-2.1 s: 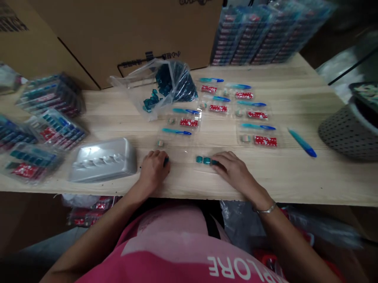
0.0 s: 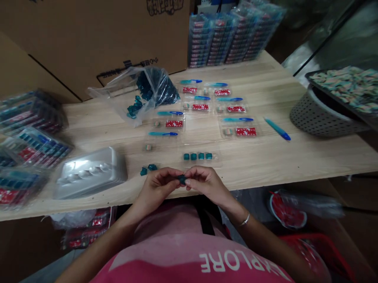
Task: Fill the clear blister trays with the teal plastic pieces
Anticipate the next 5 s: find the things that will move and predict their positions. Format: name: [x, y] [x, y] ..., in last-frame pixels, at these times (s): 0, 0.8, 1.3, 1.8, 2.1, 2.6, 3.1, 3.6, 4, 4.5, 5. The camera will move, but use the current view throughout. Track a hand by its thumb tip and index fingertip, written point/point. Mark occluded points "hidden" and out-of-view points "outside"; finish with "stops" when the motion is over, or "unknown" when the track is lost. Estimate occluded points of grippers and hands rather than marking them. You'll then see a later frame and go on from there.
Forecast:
clear blister tray: [201, 156] [201, 156] [201, 156] [201, 156] [208, 167] [184, 156] [164, 141] [169, 148] [186, 149] [189, 149] [191, 149]
blister tray with blue nail file: [161, 143] [161, 143] [162, 142] [163, 143] [165, 143] [165, 143] [166, 146] [170, 152] [187, 153] stops
teal plastic piece: [182, 180] [216, 155] hidden hidden hidden hidden hidden hidden hidden hidden hidden
teal plastic piece: [209, 156] [209, 156] [209, 156] [209, 156] [209, 156] [195, 157] [171, 140] hidden hidden hidden hidden
left hand: [182, 181]/[184, 176] [192, 178]/[196, 174] [148, 144]/[150, 139] [150, 149]/[147, 142] [190, 186]/[192, 179] [162, 165]/[164, 163] [151, 143]/[149, 138] [156, 144]/[154, 138] [172, 147]/[166, 138] [182, 167]/[185, 152] [185, 162]/[185, 151]
right hand: [184, 182]/[185, 179] [219, 156]/[217, 161] [212, 154]/[209, 154] [194, 150]/[191, 144] [220, 193]/[216, 164] [201, 161]/[195, 148] [177, 142]/[181, 136] [181, 148]/[184, 137] [198, 147]/[199, 134] [199, 147]/[199, 132] [318, 116]/[320, 110]

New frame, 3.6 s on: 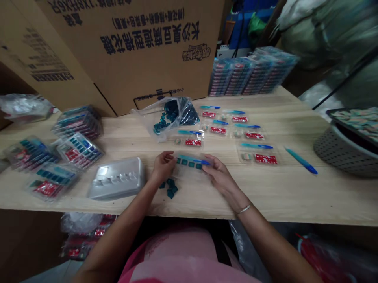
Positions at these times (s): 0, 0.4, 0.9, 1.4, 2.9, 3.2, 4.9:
clear blister tray: [190, 164] [211, 167] [216, 166] [218, 167] [214, 168] stops
blister tray with blue nail file: [190, 167] [207, 171] [207, 170] [209, 170] [210, 172] stops
left hand: [177, 159]/[175, 153] [194, 164]/[188, 154] [199, 184]/[203, 170] [203, 180]/[204, 169] [206, 182]/[205, 170] [208, 183]/[205, 170] [209, 187]/[205, 170]
right hand: [202, 165]/[204, 156] [219, 167]/[219, 154] [218, 167]/[219, 152] [349, 152]/[350, 146] [328, 145]/[344, 151] [323, 140]/[342, 150] [228, 171]/[229, 170]

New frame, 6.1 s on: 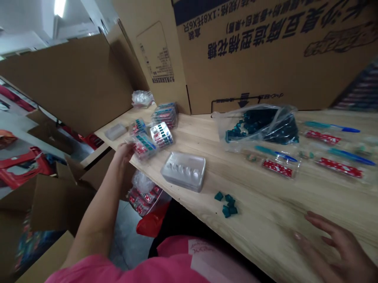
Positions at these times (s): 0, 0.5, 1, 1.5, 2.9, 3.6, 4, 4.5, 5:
clear blister tray: hidden hidden hidden hidden [196, 166] [191, 162] [194, 163] [330, 240] [365, 254]
teal plastic piece: hidden hidden hidden hidden hidden hidden [249, 199] outside [346, 242]
left hand: [138, 142]/[135, 141] [149, 156]/[144, 145] [160, 150]/[160, 135] [166, 144]/[162, 132] [192, 179]/[195, 166] [192, 173]/[195, 173] [190, 166]/[190, 168] outside [280, 229]/[278, 235]

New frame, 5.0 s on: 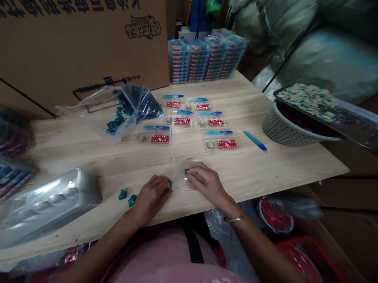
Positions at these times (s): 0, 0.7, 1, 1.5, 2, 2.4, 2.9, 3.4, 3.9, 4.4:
teal plastic piece: [187, 171] [184, 180] [182, 183] [179, 188] [182, 188] [181, 186] [180, 187] [180, 189] [181, 192] [174, 181]
teal plastic piece: [170, 184] [172, 180] [175, 183] [179, 201] [185, 179] stops
left hand: [168, 188]/[168, 193] [174, 185]/[173, 178] [176, 189]/[175, 182] [177, 200]/[181, 200] [180, 190]/[182, 189] [179, 188]/[178, 195] [182, 192]/[178, 193] [163, 187]/[166, 189] [174, 195]/[177, 196] [150, 191]/[151, 191]
right hand: [190, 175]/[186, 177] [188, 182]/[186, 186] [183, 186]/[181, 188] [182, 201]/[187, 199] [189, 181]/[188, 183] [183, 192]/[183, 197] [181, 190]/[182, 186] [183, 184]/[183, 190] [183, 196]/[179, 195] [178, 184]/[177, 189]

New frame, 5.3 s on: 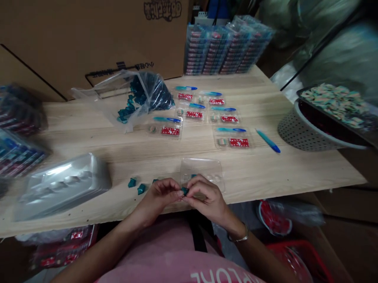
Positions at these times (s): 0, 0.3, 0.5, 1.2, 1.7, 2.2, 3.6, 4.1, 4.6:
teal plastic piece: [184, 191] [187, 190] [187, 178] [186, 177] stops
teal plastic piece: [155, 182] [155, 182] [155, 182] [155, 184] [177, 195] [200, 175] stops
teal plastic piece: [142, 189] [142, 189] [142, 189] [142, 189] [142, 189] [142, 189] [188, 193] [198, 197] [203, 177]
left hand: [186, 193]/[179, 195] [188, 192]/[182, 197] [182, 188]/[184, 190] [155, 179]/[161, 178] [179, 199]/[173, 199] [183, 196]/[185, 195] [188, 197]/[188, 192] [195, 195]/[196, 195] [129, 189]/[135, 180]
right hand: [185, 196]/[188, 200] [189, 193]/[191, 197] [190, 182]/[188, 187] [186, 179]/[184, 178] [179, 202]/[177, 198] [203, 177]/[198, 178] [191, 192]/[188, 188] [203, 195]/[200, 192] [203, 181]/[197, 179]

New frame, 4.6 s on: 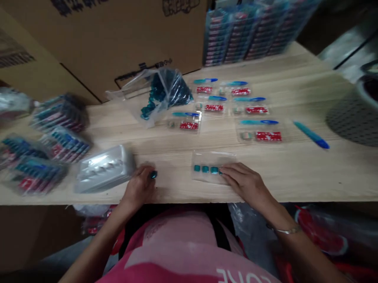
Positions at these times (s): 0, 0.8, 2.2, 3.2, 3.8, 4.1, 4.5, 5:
clear blister tray: [214, 167] [214, 167] [197, 166] [210, 177] [202, 188] [196, 181] [187, 144] [186, 144]
blister tray with nail file and red packet: [184, 122] [184, 122] [184, 131] [187, 146] stops
teal plastic piece: [197, 168] [197, 168] [182, 166] hidden [185, 192] hidden hidden hidden
teal plastic piece: [206, 169] [206, 169] [188, 167] hidden [193, 192] [186, 184] [180, 144] [181, 144]
teal plastic piece: [214, 170] [214, 170] [196, 168] hidden [202, 192] [196, 182] [187, 143] [188, 143]
teal plastic piece: [221, 171] [205, 166] [205, 169] hidden [211, 191] [205, 181] [195, 141] [194, 142]
teal plastic piece: [154, 175] [192, 192] [213, 170] hidden [220, 191] [216, 180] hidden hidden
left hand: [150, 177]/[155, 170] [197, 197]/[195, 194] [185, 149]/[185, 140] [202, 185]/[208, 182] [177, 171]/[181, 158] [177, 195]/[184, 183] [172, 144]/[169, 136] [172, 139]/[172, 136]
right hand: [222, 175]/[215, 173] [199, 195]/[198, 194] [216, 174]/[213, 179] [218, 182]/[214, 175] [227, 205]/[216, 196] [221, 190]/[211, 186] [201, 138]/[201, 128] [200, 140]/[194, 129]

